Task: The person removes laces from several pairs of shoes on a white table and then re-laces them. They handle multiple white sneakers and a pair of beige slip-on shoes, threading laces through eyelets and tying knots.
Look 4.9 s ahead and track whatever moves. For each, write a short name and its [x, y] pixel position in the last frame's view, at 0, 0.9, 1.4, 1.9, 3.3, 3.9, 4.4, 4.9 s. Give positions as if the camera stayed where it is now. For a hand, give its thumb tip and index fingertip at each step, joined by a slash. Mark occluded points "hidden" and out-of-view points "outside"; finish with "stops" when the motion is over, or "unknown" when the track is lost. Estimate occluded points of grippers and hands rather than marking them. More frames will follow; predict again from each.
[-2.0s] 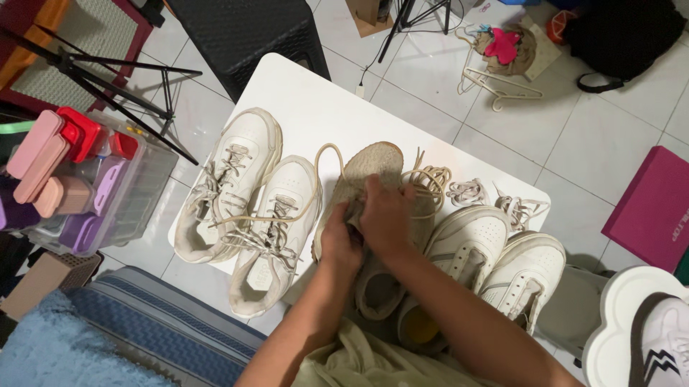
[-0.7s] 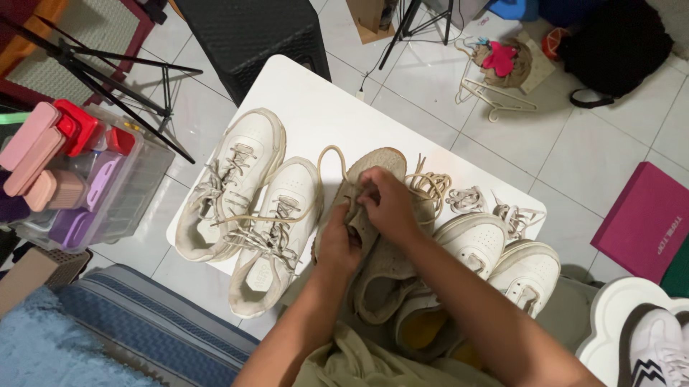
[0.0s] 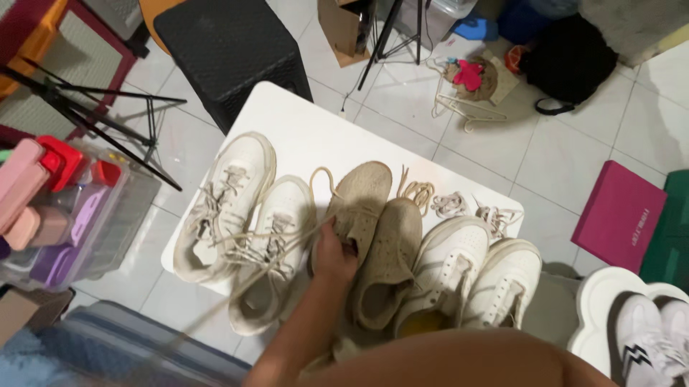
beige shoelace: [291, 245] [305, 159] [330, 199] [339, 196] [339, 195] [340, 194] [351, 198] [356, 197]
left hand: [328, 219]/[339, 214] [336, 214]/[346, 211] [345, 211]/[355, 214] [357, 232]/[357, 213] [360, 221]/[363, 218] [373, 221]/[373, 218] [378, 212]/[371, 218] [374, 206]/[366, 214]
right hand: [201, 243]/[196, 231] [360, 119]/[356, 118] [394, 154]/[394, 167] [387, 210]/[383, 203] [385, 205]/[379, 211] [370, 212]/[373, 213] [385, 227]/[391, 215] [384, 229]/[395, 214]

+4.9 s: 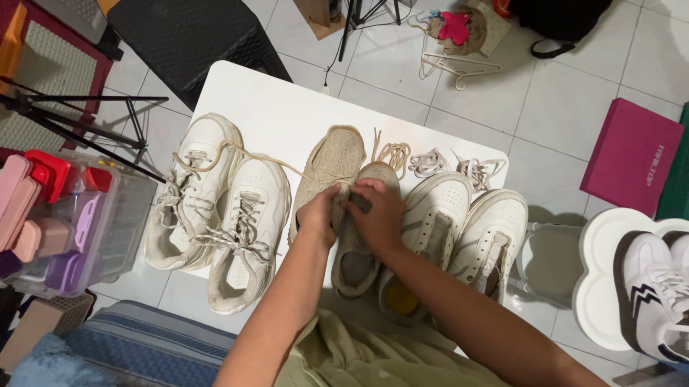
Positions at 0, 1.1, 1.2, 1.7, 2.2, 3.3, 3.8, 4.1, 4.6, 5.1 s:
beige knit shoe: [328, 177] [328, 178] [329, 178] [326, 179] [321, 187] [322, 191] [321, 203] [318, 191] [318, 188] [316, 185]
beige shoelace: [312, 177] [312, 179] [312, 181] [329, 185] [337, 193] [288, 188] [308, 206] [321, 175] [363, 141] [320, 179]
left hand: [337, 184]/[334, 194] [339, 186]/[339, 194] [341, 188]/[342, 195] [333, 184]/[329, 193] [324, 187]/[325, 190] [316, 200]/[323, 200] [316, 208]/[318, 201] [314, 205]/[318, 197] [319, 199]/[319, 198] [323, 211]/[316, 208]
right hand: [345, 204]/[354, 189] [346, 202]/[349, 192] [350, 199]/[352, 194] [405, 197]/[405, 197] [442, 184]/[438, 181] [310, 207]/[306, 194] [301, 192]/[297, 192] [359, 112]/[346, 103] [516, 18]/outside [368, 161]/[360, 158]

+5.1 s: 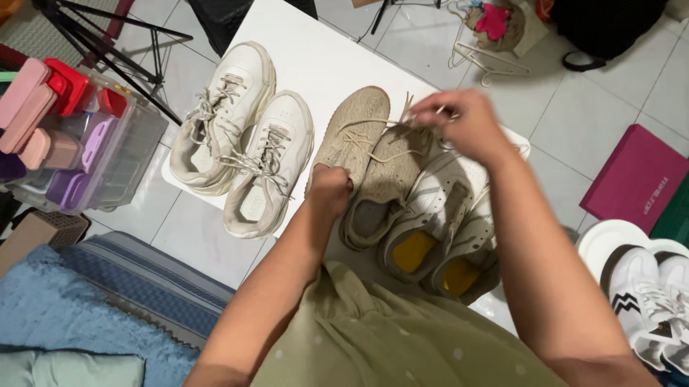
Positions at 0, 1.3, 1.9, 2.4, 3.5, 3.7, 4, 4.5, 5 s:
beige knit shoe: [347, 142] [350, 138] [350, 139] [350, 138] [349, 140] [349, 140] [348, 141] [342, 144] [337, 156]
beige shoelace: [366, 125] [363, 124] [362, 125] [361, 125] [360, 125] [360, 125] [357, 126] [352, 131] [353, 150]
left hand: [348, 169]/[341, 166] [348, 156]/[348, 158] [350, 155]/[350, 162] [350, 159]/[349, 163] [349, 159]/[347, 162] [344, 161]/[347, 159] [341, 161]/[346, 159] stops
right hand: [419, 115]/[411, 112] [374, 164]/[375, 162] [373, 163]/[371, 156] [374, 163]/[385, 154] [364, 167]/[370, 159] [358, 168]/[363, 155] [351, 167]/[361, 157] [350, 163]/[355, 163] [391, 184]/[381, 181]

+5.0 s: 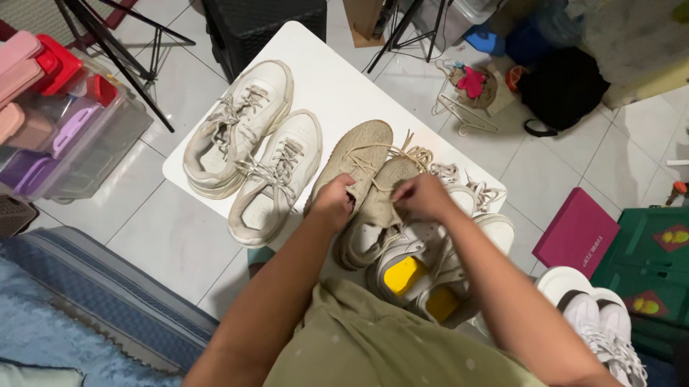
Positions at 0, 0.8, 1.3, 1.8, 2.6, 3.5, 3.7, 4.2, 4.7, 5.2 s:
beige knit shoe: [350, 167] [348, 165] [346, 164] [356, 160] [359, 156] [357, 153] [359, 154] [367, 153] [359, 158] [354, 158]
beige shoelace: [368, 163] [363, 160] [360, 160] [379, 151] [383, 149] [385, 148] [385, 149] [386, 145] [381, 150] [380, 149]
left hand: [353, 177]/[347, 186] [365, 185]/[360, 183] [360, 176]/[356, 180] [364, 171]/[355, 180] [364, 168]/[357, 173] [359, 169]/[358, 172] [364, 168]/[363, 173] [374, 159]/[371, 166] [366, 167]/[356, 175] [359, 163]/[352, 169]
right hand: [399, 200]/[391, 197] [375, 172]/[367, 172] [367, 172]/[359, 172] [376, 191]/[380, 183] [371, 192]/[381, 178] [374, 186]/[382, 175] [378, 182]/[383, 175] [396, 174]/[397, 177] [380, 180]/[384, 183] [368, 178]/[376, 181]

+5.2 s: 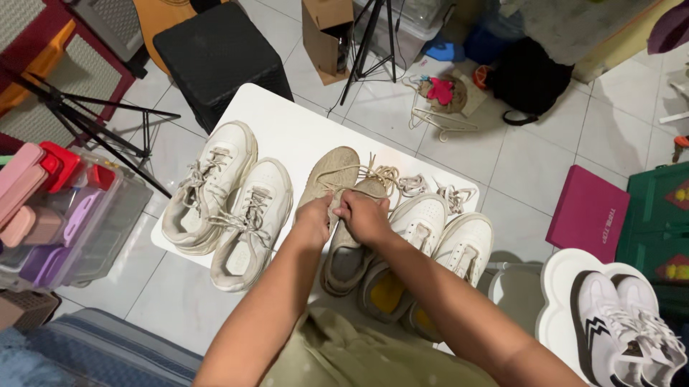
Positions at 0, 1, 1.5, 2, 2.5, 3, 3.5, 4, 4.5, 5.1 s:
beige knit shoe: [326, 189] [318, 195] [320, 190] [317, 189] [317, 192] [322, 192] [319, 196] [312, 197] [314, 197] [308, 189]
beige shoelace: [340, 177] [332, 205] [322, 189] [324, 194] [325, 194] [334, 187] [318, 189] [315, 198] stops
left hand: [332, 193]/[327, 200] [314, 194]/[321, 194] [326, 200]/[324, 200] [324, 206]/[320, 201] [305, 198]/[317, 202] [311, 202]/[324, 207] [322, 214]/[318, 213] [319, 216]/[315, 213] [321, 216]/[318, 214] [321, 206]/[313, 208]
right hand: [335, 206]/[345, 207] [371, 214]/[375, 216] [337, 215]/[341, 211] [349, 222]/[352, 219] [349, 206]/[351, 202] [382, 152]/[382, 151] [334, 143]/[332, 140] [307, 183]/[304, 184] [304, 189]/[302, 192] [299, 191]/[298, 187]

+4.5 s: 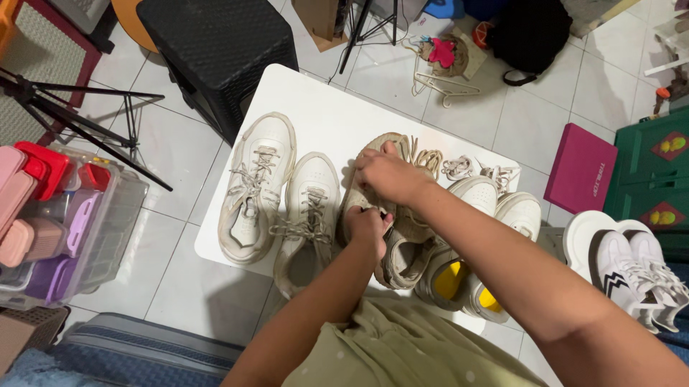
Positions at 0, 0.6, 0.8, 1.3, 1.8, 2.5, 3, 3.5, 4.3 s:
beige shoelace: [379, 196] [380, 194] [379, 193] [374, 189] [365, 185] [375, 199] [382, 202] [381, 187] [379, 184]
left hand: [378, 211]/[373, 208] [383, 202]/[373, 204] [379, 204]/[375, 207] [376, 208]/[378, 213] [378, 204]/[376, 212] [368, 203]/[369, 203] stops
right hand: [373, 188]/[371, 192] [366, 190]/[364, 186] [365, 188]/[362, 184] [372, 191]/[361, 185] [369, 186]/[359, 190] [363, 194]/[355, 194] [379, 193]/[361, 196] [388, 195]/[384, 194] [377, 200]/[379, 202]

